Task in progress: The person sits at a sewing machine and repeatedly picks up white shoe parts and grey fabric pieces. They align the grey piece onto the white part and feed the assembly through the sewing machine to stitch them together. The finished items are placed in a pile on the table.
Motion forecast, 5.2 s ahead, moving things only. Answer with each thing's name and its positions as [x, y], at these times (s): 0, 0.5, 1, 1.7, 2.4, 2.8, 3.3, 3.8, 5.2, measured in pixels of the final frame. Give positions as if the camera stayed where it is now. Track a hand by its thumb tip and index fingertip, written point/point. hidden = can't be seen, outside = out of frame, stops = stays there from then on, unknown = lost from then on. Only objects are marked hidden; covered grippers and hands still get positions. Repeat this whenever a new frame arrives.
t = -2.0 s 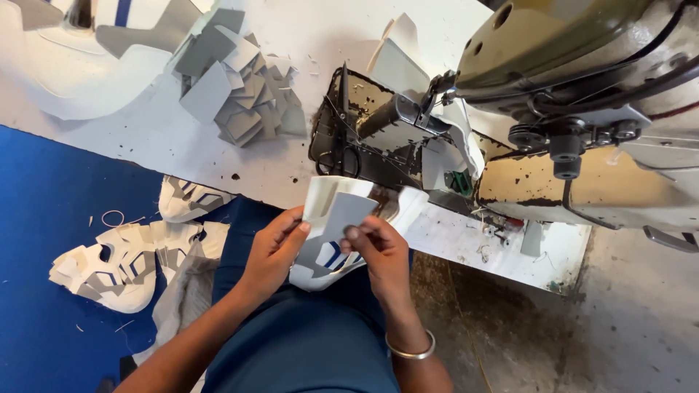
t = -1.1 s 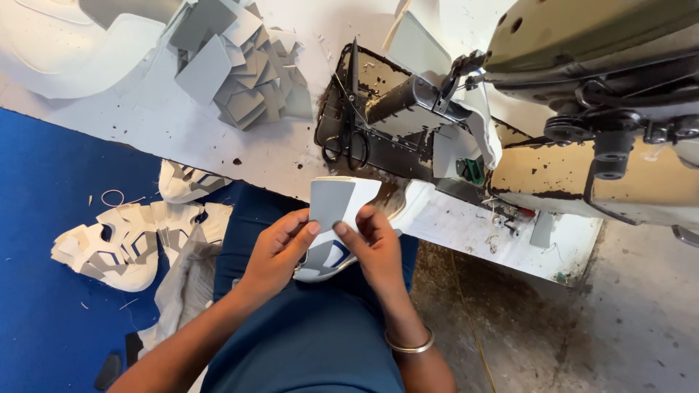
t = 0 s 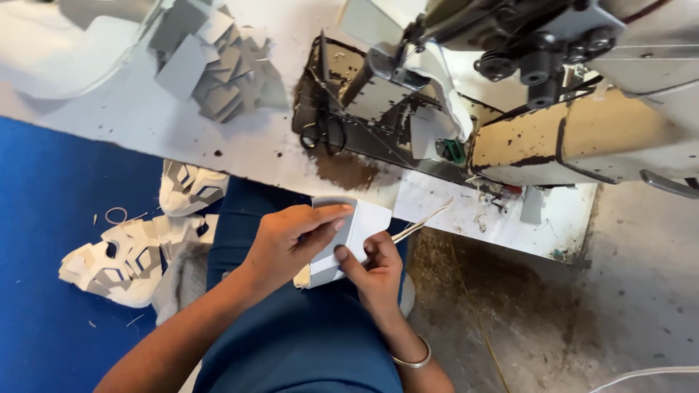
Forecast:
black scissors: [323, 104] [323, 104] [323, 104] [323, 104] [323, 104] [323, 104] [323, 104] [332, 127] [319, 96]
white shoe upper with grey patch: [404, 49] [404, 49] [404, 49] [404, 49] [404, 49] [404, 49] [404, 49] outside hidden
white shoe upper: [352, 240] [381, 150] [374, 131] [381, 117] [404, 102] [405, 88] [415, 63] stops
grey fabric piece: [333, 224] [375, 112] [375, 72] [385, 48] [367, 63] [369, 51] [380, 24] stops
left hand: [336, 228]/[346, 205] [380, 120]/[393, 92] [378, 95]/[389, 77] [386, 69]/[402, 36] [390, 76]/[392, 34] [393, 64]/[391, 23] outside outside [193, 113]/[203, 102]
right hand: [341, 250]/[355, 238] [378, 152]/[390, 133] [381, 126]/[402, 112] [397, 106]/[415, 90] [444, 123]/[462, 104] [443, 125]/[451, 109] [311, 125]/[331, 116] [309, 149]/[318, 154] [329, 200]/[340, 185]

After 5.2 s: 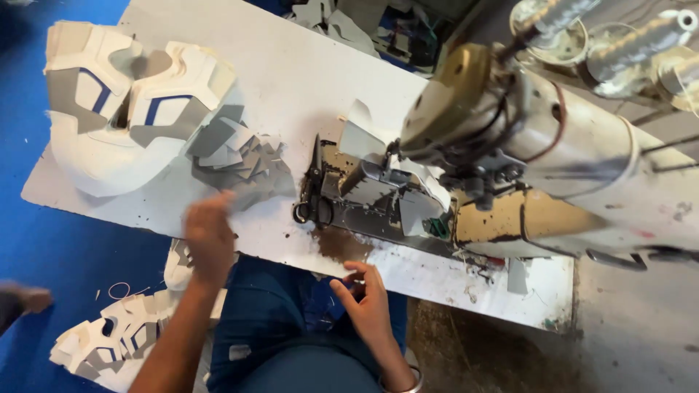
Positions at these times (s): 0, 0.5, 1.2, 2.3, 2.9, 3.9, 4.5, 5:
white shoe upper: [131, 109] [131, 109] [193, 79] [335, 287] [338, 282] [357, 306] [406, 223] [396, 206]
grey fabric piece: [242, 199] [365, 318] [377, 302] [335, 266] [323, 260] [343, 292] [401, 193] [399, 168]
left hand: [226, 206]/[236, 198] [250, 162]/[241, 145] [148, 157]/[151, 149] [312, 282]/[319, 267] [309, 284]/[321, 273] [347, 292]/[348, 263] [398, 212]/[408, 190] [394, 192]/[402, 177]
right hand: [336, 281]/[345, 267] [359, 321]/[358, 312] [377, 306]/[366, 302] [346, 280]/[346, 269] [328, 280]/[335, 266] [348, 318]/[357, 301] [396, 232]/[404, 213] [396, 214]/[412, 207]

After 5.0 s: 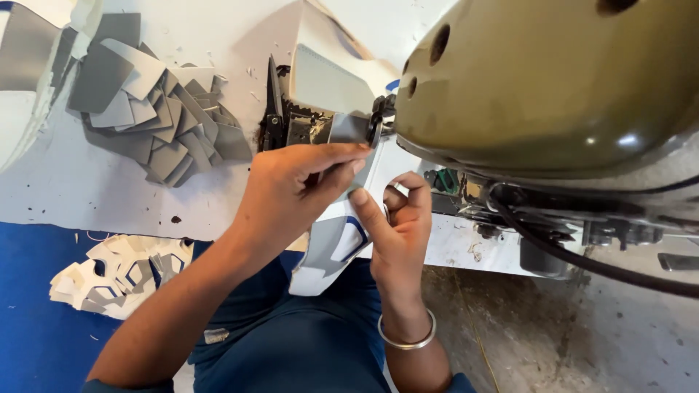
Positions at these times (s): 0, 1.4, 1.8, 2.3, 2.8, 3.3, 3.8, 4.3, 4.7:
black scissors: [272, 112] [272, 112] [272, 112] [272, 112] [272, 112] [272, 112] [279, 176] [296, 124] [267, 146]
white shoe upper: [339, 66] [339, 66] [339, 66] [339, 66] [339, 66] [339, 66] outside outside outside
grey fabric piece: [330, 84] [330, 84] [330, 84] [330, 84] [330, 84] [330, 84] [258, 70] hidden hidden
white shoe upper: [349, 207] [384, 133] [390, 101] stops
grey fabric piece: [347, 142] [331, 99] [334, 77] stops
left hand: [352, 171]/[362, 144] [357, 138]/[355, 84] [335, 179]/[319, 139] [306, 310]/[304, 312] [309, 306]/[311, 306] [293, 289]/[295, 274] [284, 32]/outside [234, 62]/[221, 14] [164, 19]/outside
right hand: [362, 196]/[387, 178] [436, 150]/[449, 127] [423, 166]/[441, 158] [323, 238]/[333, 236] [326, 248]/[337, 246] [297, 210]/[310, 198] [274, 212]/[291, 217] [291, 160]/[284, 161] [263, 176]/[288, 185]

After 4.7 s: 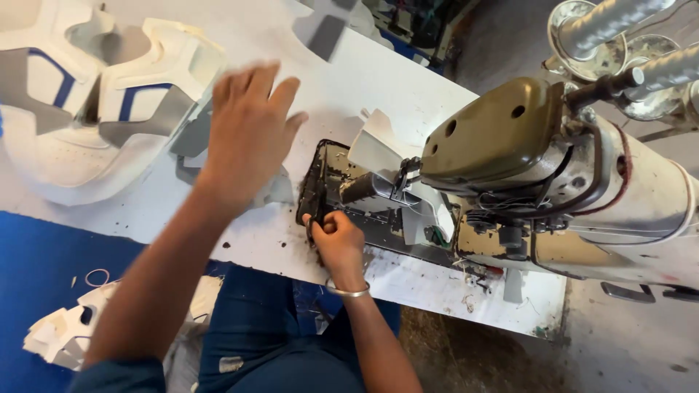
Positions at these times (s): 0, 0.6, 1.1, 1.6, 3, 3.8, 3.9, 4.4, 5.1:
white shoe upper: [98, 98] [98, 98] [98, 98] [109, 102] [321, 306] [328, 304] [331, 305] [350, 331] [387, 252]
grey fabric piece: hidden [234, 199] [315, 311] [331, 318] [317, 280] [307, 285] [310, 288] [340, 320] [384, 220]
left hand: [305, 116]/[297, 85] [227, 217]/[233, 202] [198, 203]/[181, 190] [80, 91]/outside [291, 308]/[306, 290] [295, 312]/[305, 295] [299, 315]/[307, 297] [347, 326]/[350, 297] [397, 226]/[404, 209]
right hand: [307, 220]/[322, 229] [313, 267]/[316, 264] [314, 312]/[310, 301] [333, 315]/[330, 308] [323, 300]/[325, 284] [318, 310]/[325, 297] [319, 312]/[324, 299] [347, 340]/[348, 319] [392, 249]/[415, 219]

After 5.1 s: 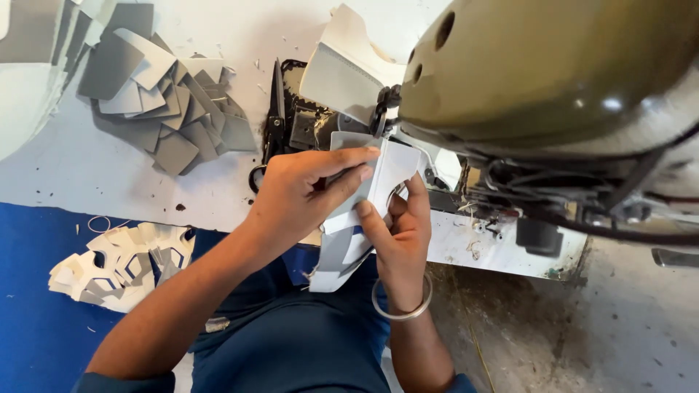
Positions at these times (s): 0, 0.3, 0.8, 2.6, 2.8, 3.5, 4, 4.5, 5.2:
black scissors: [274, 126] [274, 126] [274, 126] [274, 126] [274, 158] [292, 167] [276, 131] stops
white shoe upper: [355, 71] [355, 71] [355, 71] [293, 4] outside outside hidden hidden hidden
grey fabric piece: [341, 83] [341, 83] [341, 83] [265, 65] [242, 61] hidden hidden hidden hidden
white shoe upper: [363, 207] [350, 200] [344, 186] [366, 91] stops
grey fabric piece: [349, 169] [345, 143] [340, 122] [331, 72] stops
white shoe upper: [27, 71] [27, 71] [27, 71] [27, 71] [27, 71] [27, 71] [27, 71] [27, 71] outside
grey fabric piece: hidden hidden hidden hidden hidden hidden hidden [146, 162] [308, 268]
left hand: [363, 179]/[372, 152] [357, 166]/[365, 138] [341, 160]/[348, 117] outside [278, 13]/outside outside [180, 114]/[126, 69] [122, 195]/[130, 178] outside
right hand: [364, 207]/[397, 162] [358, 192]/[392, 147] [358, 194]/[407, 147] [257, 185]/[286, 172] [269, 198]/[290, 189] [269, 181]/[269, 184] [270, 173]/[291, 166] [269, 217]/[268, 208] [316, 263]/[312, 257]

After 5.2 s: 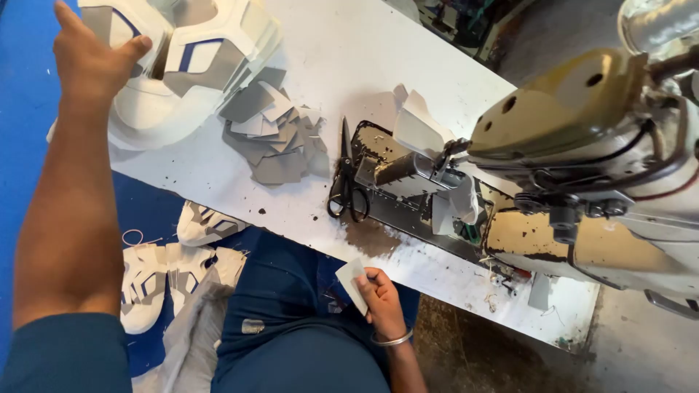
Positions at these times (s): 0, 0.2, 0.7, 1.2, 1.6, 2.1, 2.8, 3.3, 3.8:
white shoe upper: [164, 60] [184, 61] [347, 254] [346, 265] [351, 276] [355, 274] [375, 282] [410, 244] [401, 235]
grey fabric piece: [353, 284] [351, 286] [427, 275] [377, 262] [350, 246] [343, 246] [367, 264] [423, 200] [427, 175]
left hand: [148, 43]/[63, 2] [162, 41]/outside [308, 250]/[299, 227] [326, 261]/[330, 241] [324, 270]/[339, 253] [331, 268]/[338, 260] [370, 268]/[372, 232] [431, 213]/[448, 193] [434, 191]/[446, 175]
right hand: [362, 280]/[356, 277] [360, 283]/[355, 275] [426, 282]/[420, 281] [381, 278]/[381, 272] [355, 265]/[357, 252] [349, 264]/[372, 246] [369, 291]/[382, 283] [422, 238]/[441, 216] [427, 217]/[452, 201]

